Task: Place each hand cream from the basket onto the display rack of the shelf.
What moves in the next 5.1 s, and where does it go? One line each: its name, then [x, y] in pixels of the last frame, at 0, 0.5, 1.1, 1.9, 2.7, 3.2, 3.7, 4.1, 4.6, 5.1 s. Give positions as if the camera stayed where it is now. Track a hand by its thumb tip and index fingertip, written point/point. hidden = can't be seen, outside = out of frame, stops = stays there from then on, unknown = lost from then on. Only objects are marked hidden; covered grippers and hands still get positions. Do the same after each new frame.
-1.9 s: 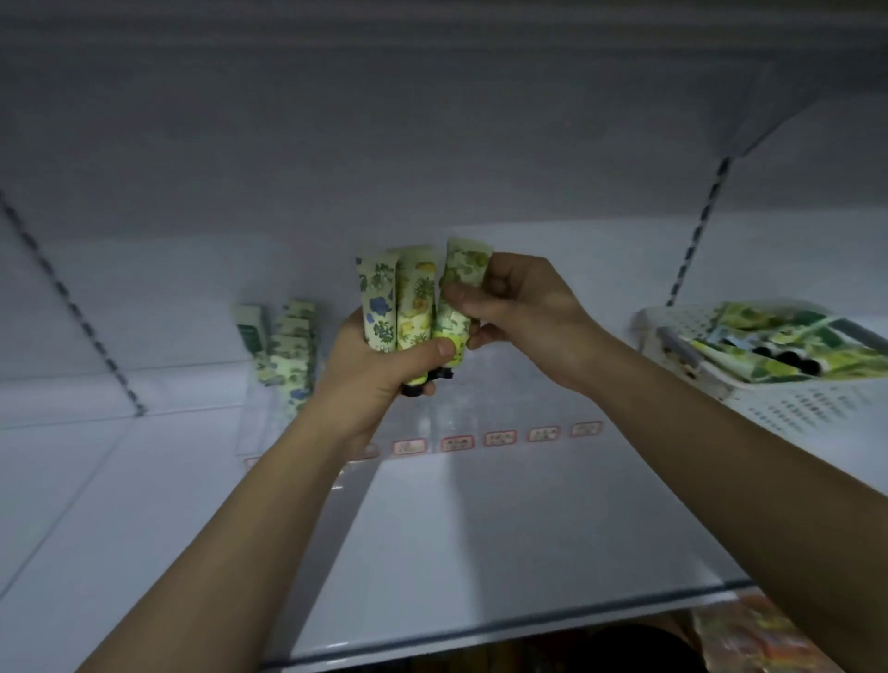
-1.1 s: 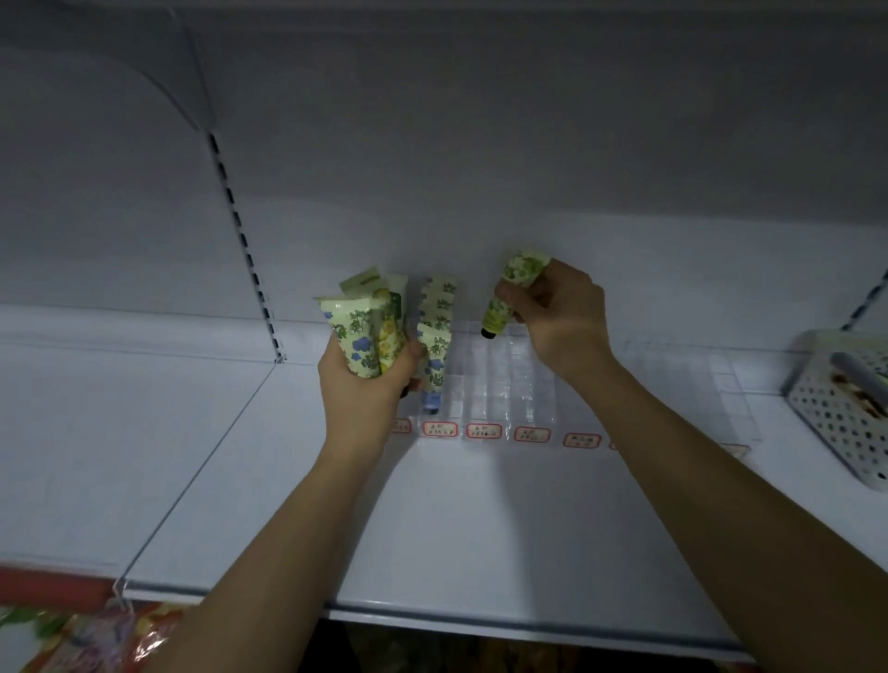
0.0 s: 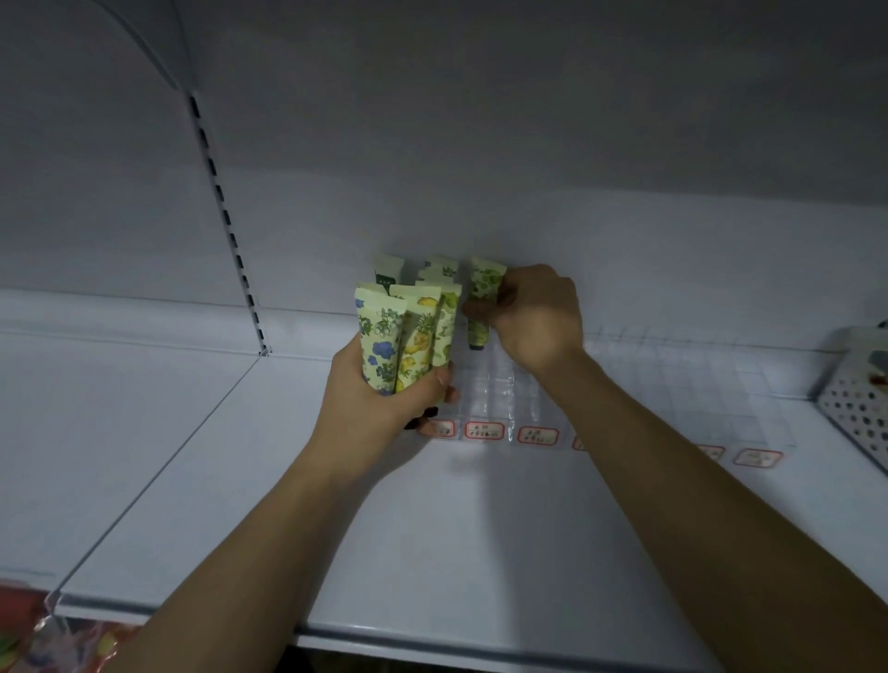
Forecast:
lime green patterned hand cream tube: [483, 298] [488, 270] stops
lime green patterned hand cream tube: [445, 330] [447, 343] [497, 306] [484, 322] stops
yellow patterned hand cream tube: [418, 340] [412, 339] [427, 339] [440, 339] [500, 312] [528, 307] [537, 273] stops
yellow patterned hand cream tube: hidden hidden hidden hidden [357, 317] [451, 353] [449, 342] [543, 293] [530, 321] [533, 311]
blue floral hand cream tube: [380, 344] [379, 342] [393, 346] [403, 356] [340, 334] [432, 366] [417, 364] [429, 365] [462, 376] [471, 366]
left hand: [450, 373]/[432, 350] [442, 370]/[437, 347] [440, 358]/[428, 352] [458, 386]/[438, 358] [389, 359]/[399, 341] [465, 397]/[477, 375] [473, 379]/[471, 376] [460, 375]/[466, 385] [459, 398]/[483, 380] [462, 387]/[487, 376]
right hand: [464, 304]/[479, 307] [472, 288]/[471, 303] [489, 298]/[497, 290] [482, 311]/[497, 303] [508, 277]/[514, 305] [519, 296]/[527, 300] [540, 266]/[545, 275] [554, 261]/[549, 277] [522, 310]/[552, 320] [478, 307]/[477, 300]

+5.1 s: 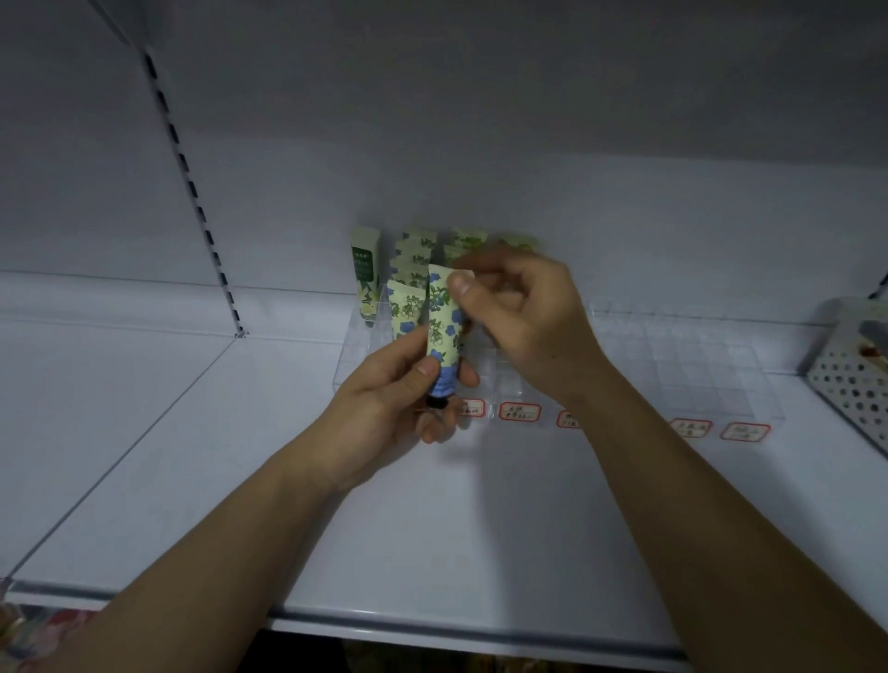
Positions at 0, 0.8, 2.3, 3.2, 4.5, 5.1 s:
yellow patterned hand cream tube: [516, 285] [521, 267] [521, 267] hidden hidden hidden
blue floral hand cream tube: [444, 334] [403, 335] [408, 302] hidden hidden hidden
left hand: [439, 361]/[467, 350] [354, 341]/[363, 325] [531, 344]/[537, 300] outside outside outside
right hand: [454, 276]/[454, 269] [392, 313]/[409, 291] [699, 339]/[688, 314] outside outside outside

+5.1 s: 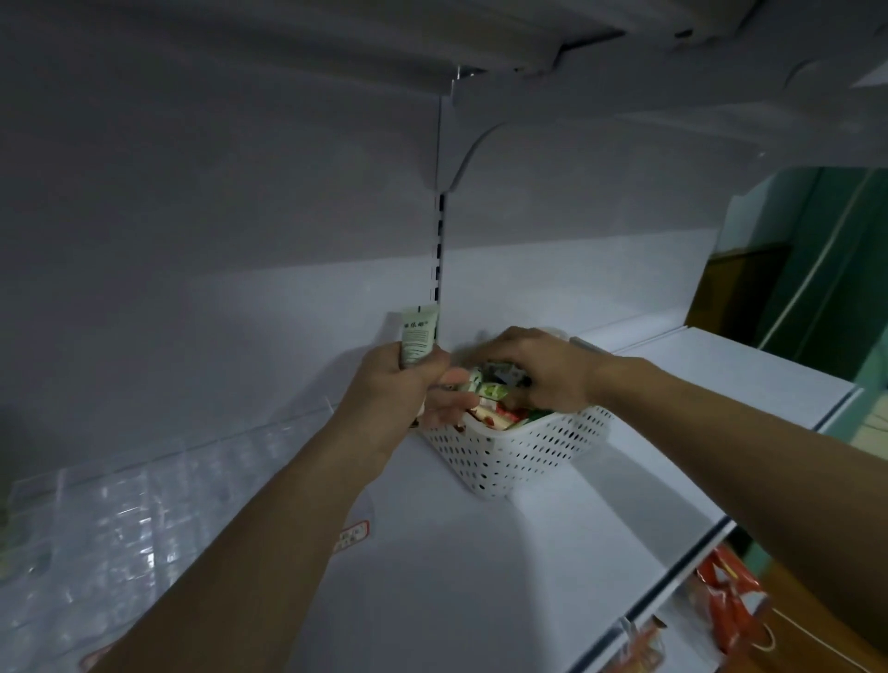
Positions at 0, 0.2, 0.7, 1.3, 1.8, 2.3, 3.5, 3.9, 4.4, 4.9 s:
hand cream tube with dark green label: [418, 341] [405, 341] [426, 342] [394, 332] [396, 338] hidden [394, 343] [389, 344] [376, 334] hidden
hand cream tube with dark green label: hidden [464, 387] [457, 329] [414, 327] [414, 335] hidden hidden hidden hidden hidden
lime green patterned hand cream tube: [488, 390] [488, 390] [488, 390] [488, 352] [439, 357] [414, 357] [425, 375] [418, 382] [401, 378] outside
hand cream tube with dark green label: hidden hidden hidden hidden hidden [477, 323] [436, 326] hidden hidden hidden
yellow patterned hand cream tube: hidden hidden hidden hidden hidden hidden [463, 367] [445, 360] [435, 354] [151, 457]
light blue and orange hand cream tube: hidden hidden hidden hidden hidden hidden [525, 370] [509, 339] [491, 303] [238, 348]
left hand: [447, 350]/[451, 353] [434, 352]/[439, 358] [450, 357]/[461, 345] [441, 336]/[443, 344] [458, 358]/[454, 352] [454, 349]/[457, 354] [473, 351]/[465, 327] [471, 361]/[461, 350] [457, 357]/[460, 346] [153, 524]/[221, 410]
right hand: [502, 401]/[462, 361] [474, 394]/[455, 369] [470, 295]/[460, 330] [480, 340]/[483, 335] [526, 360]/[507, 359] [497, 286]/[500, 284] [448, 298]/[446, 306] [524, 377]/[497, 362] [497, 263]/[487, 278] [254, 335]/[224, 314]

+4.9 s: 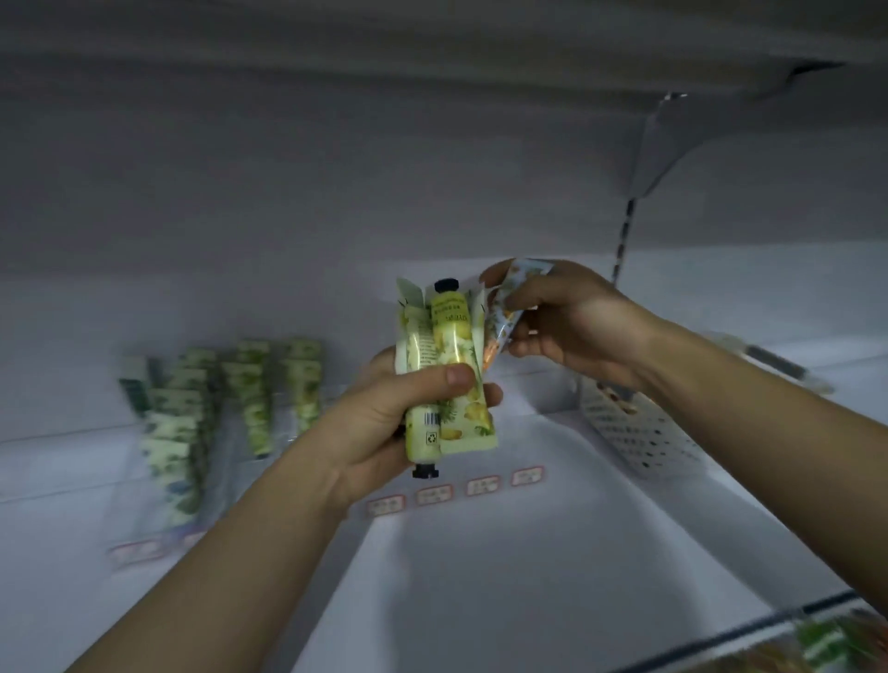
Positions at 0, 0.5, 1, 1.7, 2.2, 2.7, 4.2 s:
hand cream tube with dark green label: hidden hidden hidden [228, 466] [244, 464] [211, 463] [180, 530]
hand cream tube with dark green label: hidden [231, 390] [216, 410] [239, 422] [258, 435] [221, 422] [214, 479]
lime green patterned hand cream tube: [420, 389] [261, 477] [250, 493] [269, 499] [282, 510] [262, 497] [216, 571]
hand cream tube with dark green label: hidden hidden hidden hidden [287, 436] [261, 426] [250, 514]
yellow patterned hand cream tube: [459, 368] [298, 445] [280, 461] [298, 468] [322, 464] [324, 427] [304, 421]
light blue and orange hand cream tube: [506, 308] [356, 346] [360, 351] [359, 373] [353, 351] stops
left hand: [480, 400]/[485, 349] [317, 465]/[314, 408] [300, 470]/[297, 431] [315, 472]/[312, 441] [338, 477]/[323, 430] [293, 460]/[285, 434] [264, 539]/[253, 512]
right hand: [501, 303]/[482, 287] [361, 328]/[358, 322] [360, 353]/[360, 325] [358, 379]/[365, 362] [302, 426]/[316, 402] [335, 449]/[340, 421] [305, 401]/[327, 395]

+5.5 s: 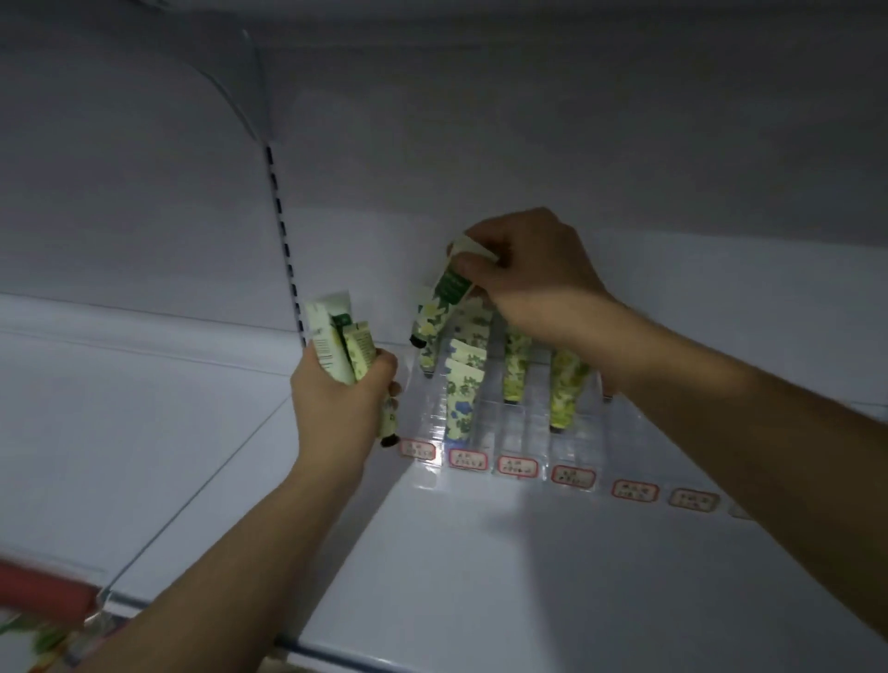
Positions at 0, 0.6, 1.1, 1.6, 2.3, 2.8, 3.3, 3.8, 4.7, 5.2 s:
hand cream tube with dark green label: [329, 347] [356, 360] [337, 363] [325, 359] [331, 375] [340, 371] [376, 355] [411, 358] [412, 380] [412, 380]
hand cream tube with dark green label: [343, 326] [369, 346] [356, 337] [394, 310] [414, 351] [413, 367] [421, 337] stops
lime green patterned hand cream tube: [370, 375] [384, 393] [382, 397] [362, 401] [368, 401] [367, 410] [354, 429] [350, 401] [342, 417] [464, 355]
hand cream tube with dark green label: [447, 294] [421, 332] [419, 342] [419, 342] hidden hidden hidden hidden hidden hidden
left hand: [387, 360]/[373, 354] [406, 379]/[388, 368] [402, 369]/[393, 363] [385, 374]/[379, 370] [368, 384]/[397, 348] [346, 334]/[375, 377] [343, 334]/[391, 377] [332, 378]/[349, 363] [317, 334]/[378, 389] [450, 376]/[454, 426]
right hand: [456, 253]/[454, 263] [411, 308]/[427, 289] [390, 282]/[416, 276] [414, 259]/[424, 262] [417, 313]/[428, 306] [407, 334]/[425, 328] [367, 314]/[373, 292] [395, 316]/[408, 288] [352, 317]/[363, 323] [489, 315]/[497, 317]

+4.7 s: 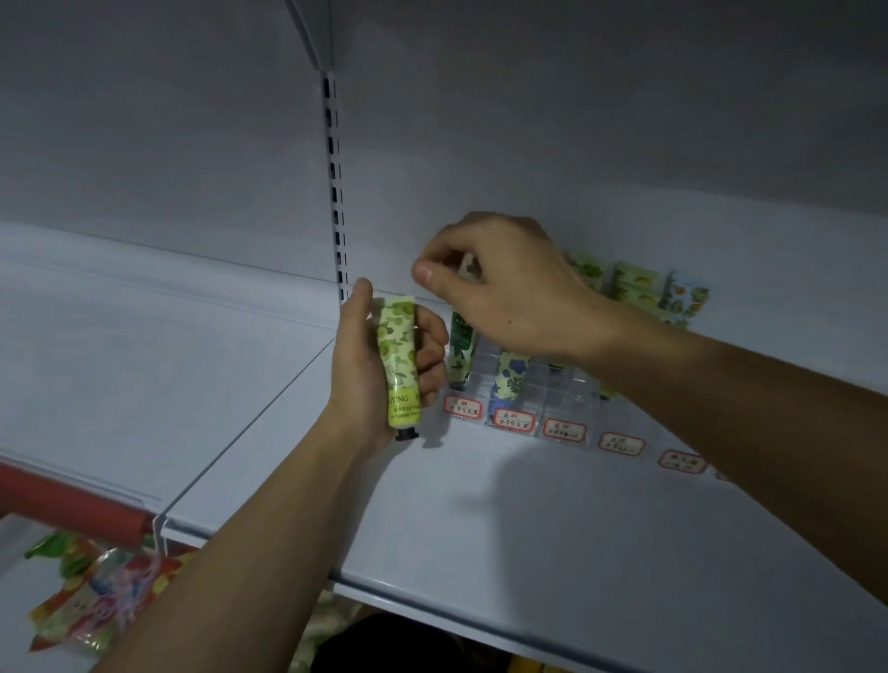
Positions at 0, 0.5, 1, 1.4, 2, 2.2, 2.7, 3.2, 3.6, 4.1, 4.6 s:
lime green patterned hand cream tube: [400, 365] [533, 310] [622, 301] [586, 314] [571, 339] [574, 336] [574, 336] hidden hidden hidden hidden
left hand: [376, 279]/[439, 339] [518, 330]/[514, 382] [560, 410]/[573, 398] [558, 436]/[575, 408] [558, 442]/[574, 409] [576, 444]/[594, 410] [814, 432]/[865, 393] outside outside outside outside
right hand: [419, 262]/[423, 271] [563, 269]/[571, 272] [630, 266]/[636, 262] [584, 278]/[590, 274] [562, 311]/[586, 278] [618, 270]/[627, 270] outside outside outside outside outside

